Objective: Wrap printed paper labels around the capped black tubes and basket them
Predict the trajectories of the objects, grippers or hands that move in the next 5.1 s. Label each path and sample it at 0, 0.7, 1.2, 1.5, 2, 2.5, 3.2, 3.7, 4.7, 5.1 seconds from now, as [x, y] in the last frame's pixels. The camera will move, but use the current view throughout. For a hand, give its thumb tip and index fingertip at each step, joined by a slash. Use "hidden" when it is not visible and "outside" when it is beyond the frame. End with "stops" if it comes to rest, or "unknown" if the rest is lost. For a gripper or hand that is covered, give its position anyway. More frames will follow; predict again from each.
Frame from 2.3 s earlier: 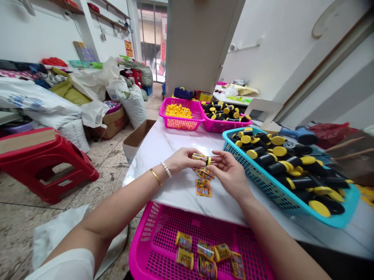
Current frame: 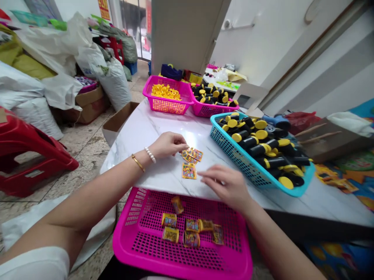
black tube with yellow cap: hidden hidden hidden hidden hidden hidden [201, 145] [198, 145] [186, 150] [193, 154]
yellow printed label: hidden [192, 153] [198, 148] [196, 148] [190, 146] [191, 147] [190, 143] [189, 143] [186, 150] [193, 154]
left hand: [189, 148]/[186, 151] [194, 148]/[187, 154] [190, 134]/[187, 145] [194, 141]/[193, 146] [195, 145]/[191, 148] [193, 143]/[191, 145] [189, 139]/[190, 140] [188, 138]/[189, 141] [196, 156]/[195, 151] [196, 148]/[194, 151]
right hand: [200, 182]/[194, 178] [199, 157]/[196, 154] [202, 142]/[200, 154] [201, 143]/[200, 155] [196, 146]/[192, 154] [243, 141]/[254, 138] [204, 144]/[205, 143] [197, 148]/[205, 145] [195, 155]/[192, 148] [199, 157]/[198, 148]

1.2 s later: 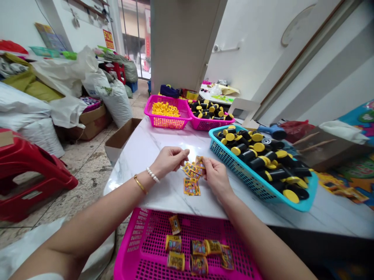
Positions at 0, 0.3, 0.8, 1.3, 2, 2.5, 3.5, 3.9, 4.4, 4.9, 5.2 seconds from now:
black tube with yellow cap: hidden hidden hidden hidden [202, 159] [199, 160] [187, 165] [195, 168] [196, 189] [186, 249] [186, 249]
yellow printed label: [199, 162] [197, 162] [191, 160] [192, 162] [191, 158] [190, 157] [187, 165] [194, 168] [195, 188] [188, 248] [188, 248]
left hand: [191, 151]/[188, 161] [195, 157]/[194, 162] [196, 161]/[192, 163] [194, 159]/[192, 161] [190, 155]/[190, 156] [189, 154]/[189, 156] [198, 172]/[197, 166] [197, 164]/[195, 166] [198, 163]/[199, 170] [197, 167]/[196, 168] [193, 168]/[195, 168]
right hand: [202, 157]/[202, 169] [202, 158]/[201, 170] [196, 161]/[193, 170] [242, 154]/[252, 151] [205, 160]/[206, 158] [198, 164]/[206, 160] [197, 171]/[193, 164] [201, 173]/[199, 163] [207, 195]/[204, 189] [263, 168]/[251, 159] [260, 165]/[248, 158]

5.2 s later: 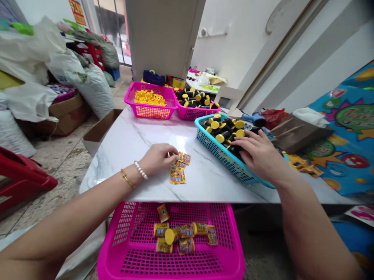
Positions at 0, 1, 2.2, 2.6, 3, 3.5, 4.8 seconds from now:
black tube with yellow cap: hidden [201, 180] [201, 180] [201, 180] [201, 180] [196, 150] [186, 151]
yellow printed label: hidden [193, 168] [183, 155] [183, 155] [178, 151] [180, 150] [176, 149]
left hand: [178, 158]/[181, 158] [184, 164]/[195, 166] [186, 154]/[184, 156] [184, 150]/[180, 154] [181, 149]/[178, 154] [180, 147]/[178, 150] [176, 143]/[175, 148]
right hand: [241, 150]/[231, 144] [198, 164]/[195, 168] [187, 157]/[186, 162] [188, 156]/[186, 161] [198, 163]/[198, 155] [202, 151]/[199, 145] [195, 148]/[192, 150]

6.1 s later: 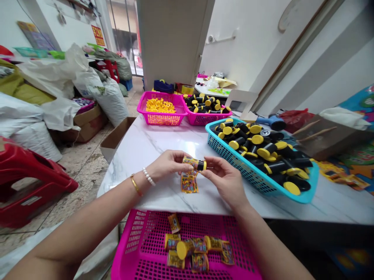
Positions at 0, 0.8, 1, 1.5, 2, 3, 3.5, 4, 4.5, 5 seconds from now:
black tube with yellow cap: [198, 164] [193, 167] [196, 171] [199, 173] [201, 175] [197, 165] [194, 177] [196, 195] [202, 225] [202, 225]
yellow printed label: [191, 162] [191, 165] [195, 170] [200, 171] [201, 173] [195, 163] [193, 176] [196, 194] [202, 225] [202, 225]
left hand: [196, 169]/[197, 164] [199, 164]/[196, 169] [197, 161]/[195, 169] [198, 166]/[198, 176] [199, 168]/[198, 180] [200, 165]/[199, 167] [201, 165]/[198, 177] [199, 162]/[198, 172] [200, 160]/[198, 162] [195, 161]/[196, 163]
right hand: [201, 171]/[202, 159] [199, 171]/[196, 164] [202, 174]/[199, 167] [204, 178]/[204, 174] [204, 179]/[203, 174] [198, 174]/[200, 164] [202, 183]/[199, 177] [206, 204]/[202, 204] [241, 146]/[229, 141] [213, 174]/[211, 163]

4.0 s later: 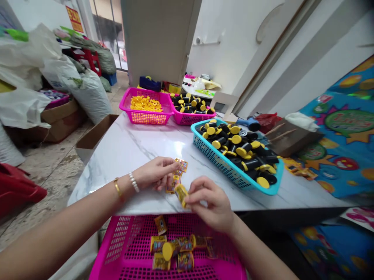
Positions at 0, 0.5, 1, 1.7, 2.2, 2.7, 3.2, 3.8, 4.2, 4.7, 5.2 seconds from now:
black tube with yellow cap: [182, 194] [187, 223] stops
black tube with yellow cap: hidden hidden [196, 169] [195, 168] [193, 167] [193, 167] [193, 167] [193, 167] [194, 165] [195, 164] [193, 147]
yellow printed label: [181, 194] [187, 223] stops
yellow printed label: hidden hidden hidden [185, 165] [178, 141] [177, 154] [179, 147] [184, 145] [179, 146] [175, 148] [174, 147]
left hand: [183, 162]/[182, 172] [185, 160]/[183, 162] [181, 161]/[181, 163] [184, 164]/[189, 164] [178, 145]/[175, 153] [179, 156]/[171, 167] [181, 147]/[179, 153] [176, 144]/[177, 146] [180, 147]/[178, 148] [177, 146]/[172, 149] [176, 145]/[173, 147]
right hand: [189, 204]/[185, 204] [222, 146]/[212, 141] [197, 173]/[196, 162] [188, 162]/[186, 162] [181, 140]/[183, 149] [182, 153]/[180, 159] [184, 144]/[183, 147] [188, 140]/[186, 150] [182, 145]/[182, 155] [196, 167]/[193, 156] [189, 149]/[189, 141]

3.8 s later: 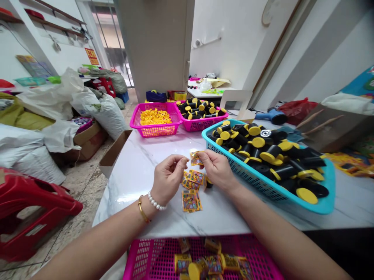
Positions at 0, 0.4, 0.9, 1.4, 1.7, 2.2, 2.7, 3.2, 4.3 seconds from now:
black tube with yellow cap: [209, 184] [210, 181] [211, 178] [206, 159] [203, 156] [199, 164] [202, 163] [188, 170] [196, 174]
yellow printed label: [196, 158] [190, 161] [187, 163] [186, 161] [188, 162] [189, 163] [191, 164] [188, 170] [196, 174]
left hand: [186, 160]/[188, 161] [191, 162]/[189, 162] [187, 160]/[183, 164] [186, 159]/[184, 161] [186, 162]/[188, 163] [188, 161]/[189, 163] [191, 165]/[191, 161] [195, 175]/[195, 171] [193, 167]/[197, 181]
right hand: [199, 152]/[198, 163] [193, 159]/[195, 169] [213, 181]/[208, 169] [201, 162]/[200, 153] [206, 157]/[204, 152] [201, 162]/[202, 159] [201, 167]/[204, 159] [194, 178]/[191, 165] [201, 173]/[197, 170]

